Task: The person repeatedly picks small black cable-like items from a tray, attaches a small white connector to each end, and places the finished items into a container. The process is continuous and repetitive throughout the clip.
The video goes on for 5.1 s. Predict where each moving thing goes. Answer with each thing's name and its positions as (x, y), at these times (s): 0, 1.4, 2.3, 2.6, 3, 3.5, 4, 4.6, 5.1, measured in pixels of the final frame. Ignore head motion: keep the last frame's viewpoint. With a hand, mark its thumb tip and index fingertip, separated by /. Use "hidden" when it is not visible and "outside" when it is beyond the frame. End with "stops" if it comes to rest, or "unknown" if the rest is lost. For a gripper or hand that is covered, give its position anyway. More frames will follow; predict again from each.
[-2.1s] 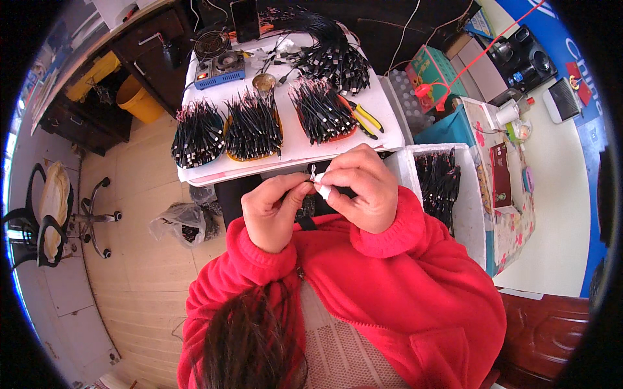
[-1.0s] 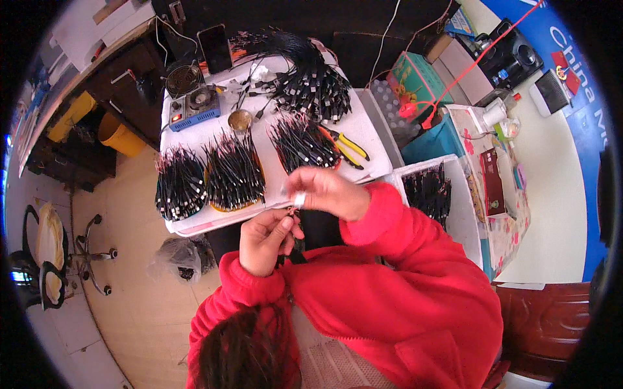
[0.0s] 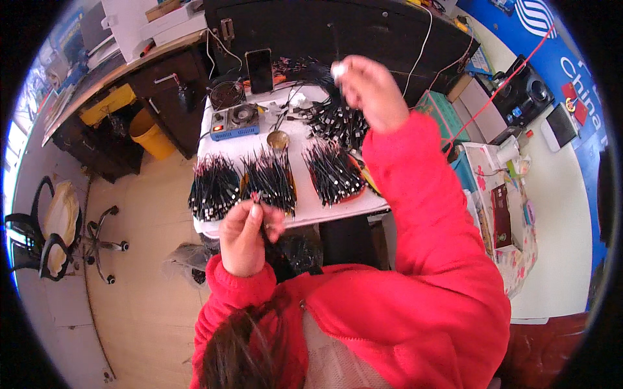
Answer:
bundle of black cables: (261, 224) (310, 227) (321, 236) (324, 239) (325, 239) (320, 236) (321, 237) (313, 233) (306, 248)
left hand: (254, 206)/(266, 209) (305, 229)/(310, 223) (315, 240)/(327, 243) (319, 242)/(328, 245) (319, 242)/(329, 244) (315, 241)/(325, 238) (316, 242)/(325, 241) (309, 237)/(316, 242) (299, 249)/(308, 253)
right hand: (337, 76)/(337, 85) (322, 232)/(325, 227) (333, 227)/(326, 223) (336, 229)/(327, 225) (328, 228)/(321, 224) (325, 229)/(317, 215) (323, 226)/(318, 211) (319, 219)/(321, 222) (355, 199)/(353, 203)

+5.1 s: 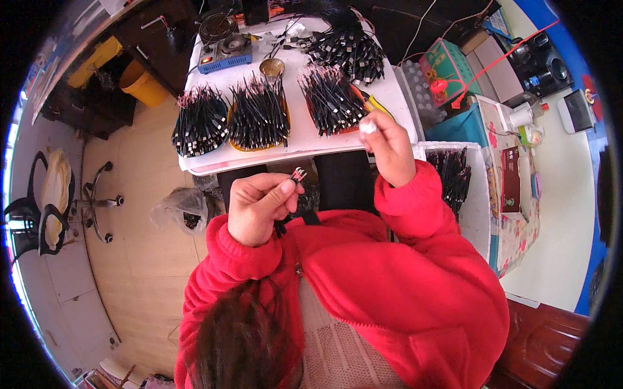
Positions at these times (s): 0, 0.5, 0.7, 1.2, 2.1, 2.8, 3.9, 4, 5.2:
bundle of black cables: (296, 180) (312, 194) (312, 187) (304, 177) (309, 177) (309, 198) (305, 189) (300, 188) (317, 202)
left hand: (288, 180)/(299, 186) (305, 196)/(315, 203) (308, 191)/(313, 193) (302, 185)/(304, 177) (305, 186)/(308, 180) (301, 196)/(307, 193) (297, 191)/(298, 187) (294, 190)/(298, 185) (308, 201)/(317, 192)
right hand: (357, 126)/(354, 131) (334, 193)/(326, 183) (333, 186)/(328, 179) (326, 176)/(325, 166) (325, 177)/(327, 169) (327, 196)/(327, 189) (322, 183)/(316, 179) (323, 188)/(322, 176) (326, 199)/(324, 191)

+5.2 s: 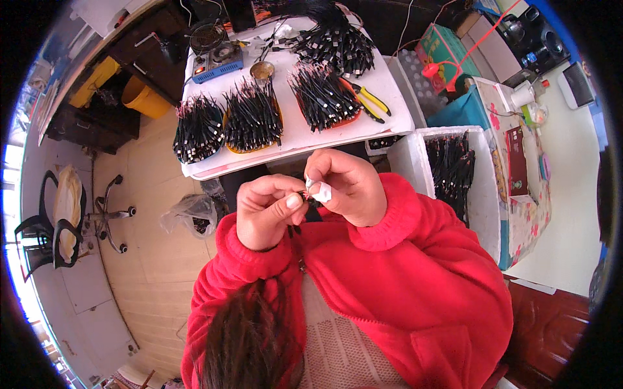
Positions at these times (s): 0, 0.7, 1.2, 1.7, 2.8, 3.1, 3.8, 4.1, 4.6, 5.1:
bundle of black cables: (303, 195) (301, 164) (236, 116) (232, 134) (213, 128) (212, 134) (217, 111) (266, 139) (509, 153) (441, 158)
left hand: (294, 195)/(303, 185) (296, 169)/(302, 161) (260, 62)/(258, 60) (254, 80)/(253, 81) (212, 58)/(210, 55) (211, 62)/(210, 60) (215, 53)/(212, 55) (242, 79)/(252, 74) (291, 148)/(299, 136) (245, 171)/(249, 162)
right hand: (310, 191)/(309, 184) (308, 164)/(312, 155) (298, 156)/(290, 159) (300, 148)/(294, 150) (303, 151)/(298, 155) (304, 150)/(299, 152) (307, 148)/(301, 145) (276, 162)/(270, 141) (499, 187)/(493, 188) (435, 156)/(442, 158)

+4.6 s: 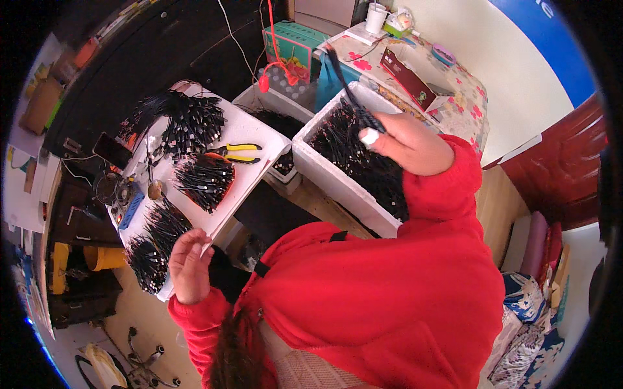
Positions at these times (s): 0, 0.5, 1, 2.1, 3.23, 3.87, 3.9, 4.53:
bundle of black cables: (352, 99) (330, 142) hidden hidden hidden hidden hidden hidden
bundle of black cables: hidden hidden (143, 276) (159, 283) (178, 256) (185, 257) (188, 256) (198, 246)
short black cable: hidden hidden (185, 220) (187, 254) hidden hidden hidden hidden
left hand: (195, 245)/(196, 231) (193, 274)/(191, 266) (144, 274)/(142, 273) (134, 262)/(135, 258) (174, 256)/(179, 252) (183, 261)/(184, 254) (187, 261)/(188, 252) (191, 239)/(195, 234)
right hand: (364, 140)/(368, 140) (324, 146)/(331, 141) (180, 211)/(184, 206) (172, 242)/(178, 244) (176, 243)/(172, 238) (180, 245)/(177, 244) (183, 243)/(180, 242) (196, 187)/(197, 180)

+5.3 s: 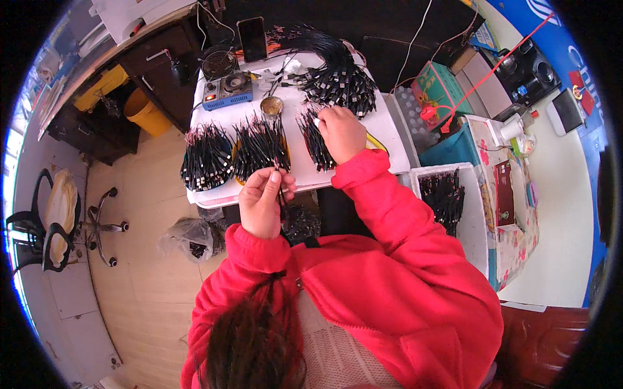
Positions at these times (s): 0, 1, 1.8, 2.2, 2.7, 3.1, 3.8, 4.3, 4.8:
bundle of black cables: (281, 194) (310, 178) (310, 177) (311, 177) (320, 185) (305, 187) (284, 183) (312, 249) (311, 248)
long black USB cable: hidden hidden hidden hidden hidden (343, 81) (292, 210) (301, 212) (305, 228)
left hand: (275, 173)/(281, 172) (307, 176)/(313, 176) (305, 176)/(313, 175) (306, 177)/(315, 174) (315, 188)/(324, 188) (302, 176)/(310, 182) (275, 141)/(288, 143) (305, 251)/(316, 249) (301, 254)/(312, 256)
right hand: (320, 122)/(324, 121) (321, 170)/(320, 165) (323, 171)/(321, 166) (323, 168)/(320, 164) (327, 170)/(320, 172) (348, 81)/(354, 82) (298, 224)/(305, 218) (316, 197)/(304, 195) (330, 220)/(325, 211)

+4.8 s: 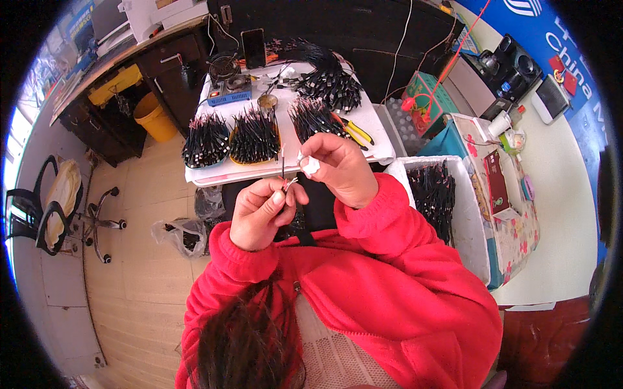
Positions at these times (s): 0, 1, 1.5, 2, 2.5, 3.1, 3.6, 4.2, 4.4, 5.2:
bundle of black cables: (288, 188) (296, 181) (299, 186) (302, 192) (295, 192) (295, 197) (290, 195) (291, 199) (294, 202) (303, 204)
left hand: (279, 193)/(290, 198) (288, 182)/(300, 183) (294, 188)/(306, 191) (297, 197)/(307, 196) (292, 196)/(301, 196) (292, 199)/(299, 202) (286, 197)/(296, 200) (286, 203)/(296, 207) (287, 204)/(297, 210) (298, 210)/(298, 203)
right hand: (306, 160)/(302, 155) (308, 172)/(306, 174) (308, 175)/(305, 172) (306, 180)/(295, 175) (294, 177)/(288, 172) (291, 181)/(303, 184) (300, 182)/(288, 172) (302, 192)/(292, 175) (309, 194)/(299, 181) (313, 200)/(310, 203)

